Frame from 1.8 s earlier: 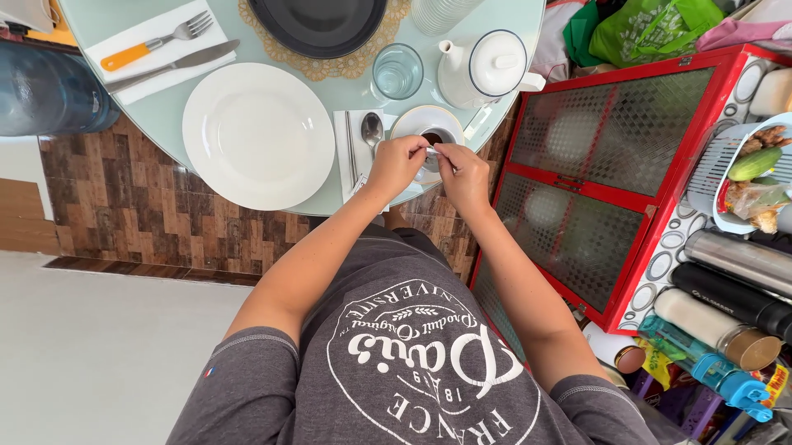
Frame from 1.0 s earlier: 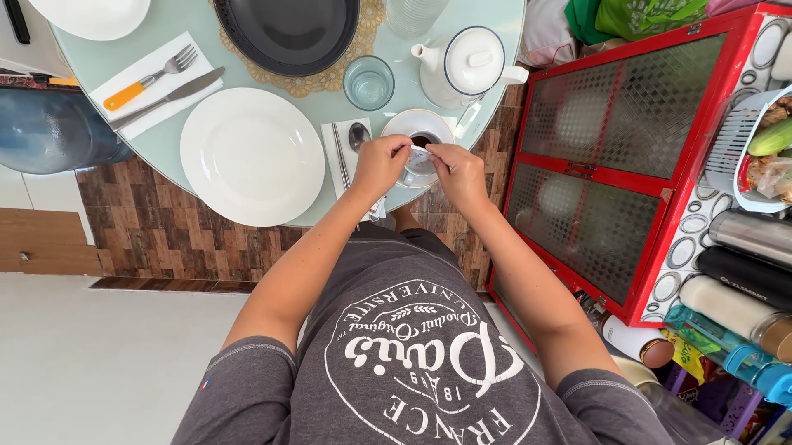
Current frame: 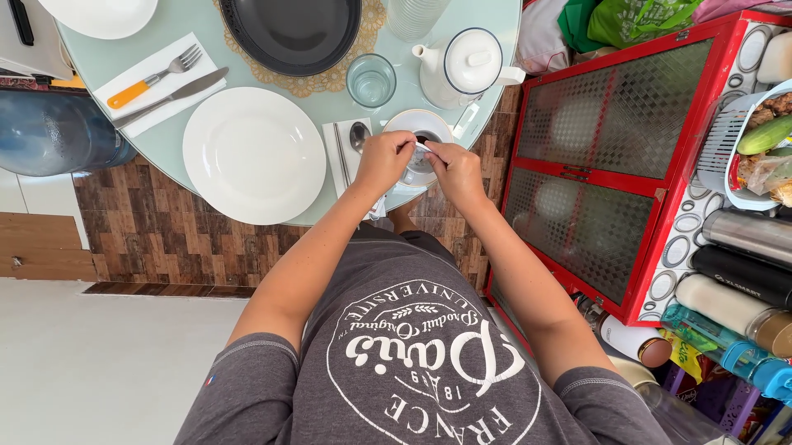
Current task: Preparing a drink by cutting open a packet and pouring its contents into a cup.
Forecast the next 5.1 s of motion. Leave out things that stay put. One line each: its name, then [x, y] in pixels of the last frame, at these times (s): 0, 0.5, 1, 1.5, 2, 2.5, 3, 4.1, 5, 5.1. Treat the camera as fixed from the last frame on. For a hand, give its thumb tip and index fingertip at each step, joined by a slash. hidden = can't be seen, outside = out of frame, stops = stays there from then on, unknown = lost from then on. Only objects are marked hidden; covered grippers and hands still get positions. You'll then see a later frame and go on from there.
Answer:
small white sachet: [422, 150] [425, 157] [431, 155] [425, 152] [432, 152] [453, 169] [427, 205] [409, 224] [416, 148] [413, 153]
left hand: [414, 144]/[415, 143] [415, 160]/[417, 152] [405, 174]/[408, 167] [404, 177]/[407, 172] [401, 176]/[406, 171] [418, 191]/[418, 179] [424, 222]/[424, 201] [408, 234]/[407, 220] [410, 156]/[411, 145] [408, 155]/[411, 146]
right hand: [427, 155]/[428, 142] [435, 160]/[434, 150] [443, 158]/[443, 151] [426, 155]/[429, 148] [441, 153]/[442, 149] [457, 168]/[451, 165] [432, 202]/[425, 198] [418, 223]/[412, 217] [429, 161]/[416, 151] [427, 160]/[416, 150]

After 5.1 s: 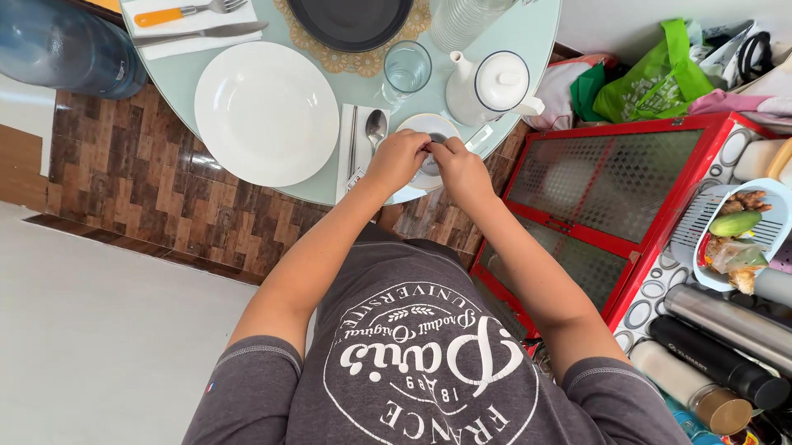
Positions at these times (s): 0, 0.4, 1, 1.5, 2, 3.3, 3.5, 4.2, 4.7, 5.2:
small white sachet: [428, 151] [430, 149] [434, 148] [435, 150] [435, 153] [464, 157] [467, 170] [357, 238] [148, 276] outside
left hand: [422, 152]/[427, 144] [424, 153]/[427, 148] [425, 146]/[431, 143] [424, 143]/[431, 142] [424, 145]/[430, 143] [419, 163]/[421, 157] [423, 193]/[425, 188] [360, 254]/[354, 241] [123, 293]/[120, 287] outside
right hand: [440, 161]/[432, 149] [439, 156]/[436, 142] [437, 157]/[436, 144] [430, 156]/[430, 145] [444, 162]/[443, 154] [462, 160]/[458, 159] [467, 172]/[461, 171] [366, 236]/[354, 237] [167, 279]/[153, 268] outside

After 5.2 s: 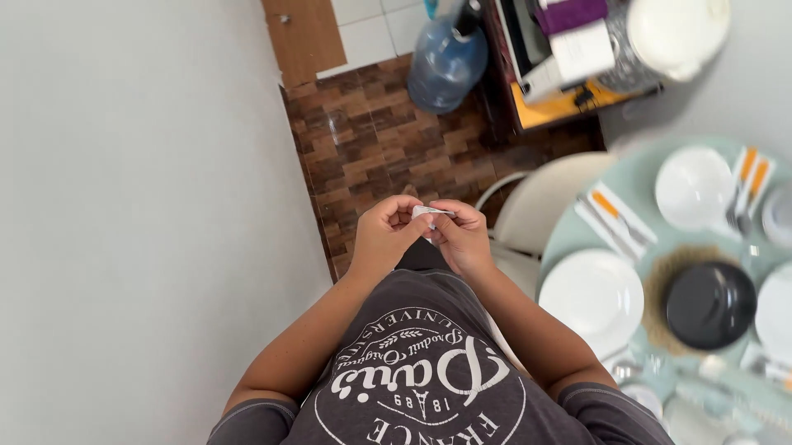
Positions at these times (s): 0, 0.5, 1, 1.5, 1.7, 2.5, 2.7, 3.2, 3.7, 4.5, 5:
small white sachet: [427, 215] outside outside outside outside outside outside outside outside hidden hidden
left hand: [425, 214]/[424, 207] outside outside outside outside outside outside outside outside outside outside
right hand: [437, 215]/[433, 205] [376, 9]/outside outside outside outside outside outside outside outside outside outside

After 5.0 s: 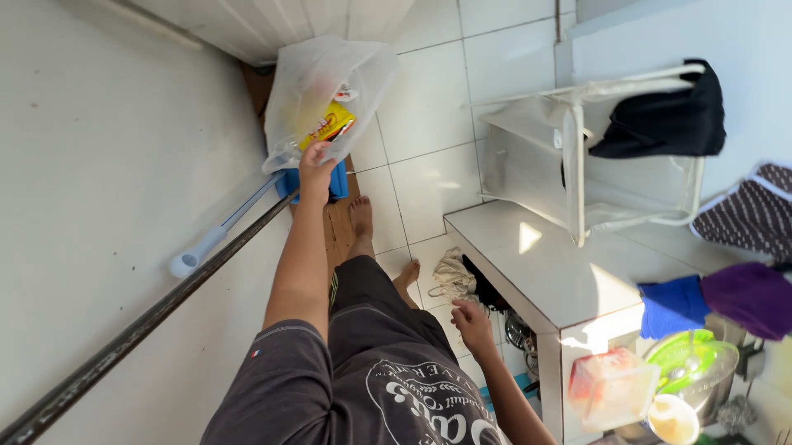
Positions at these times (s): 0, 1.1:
left hand: [331, 146]/[330, 147] outside
right hand: [454, 310]/[453, 302] outside

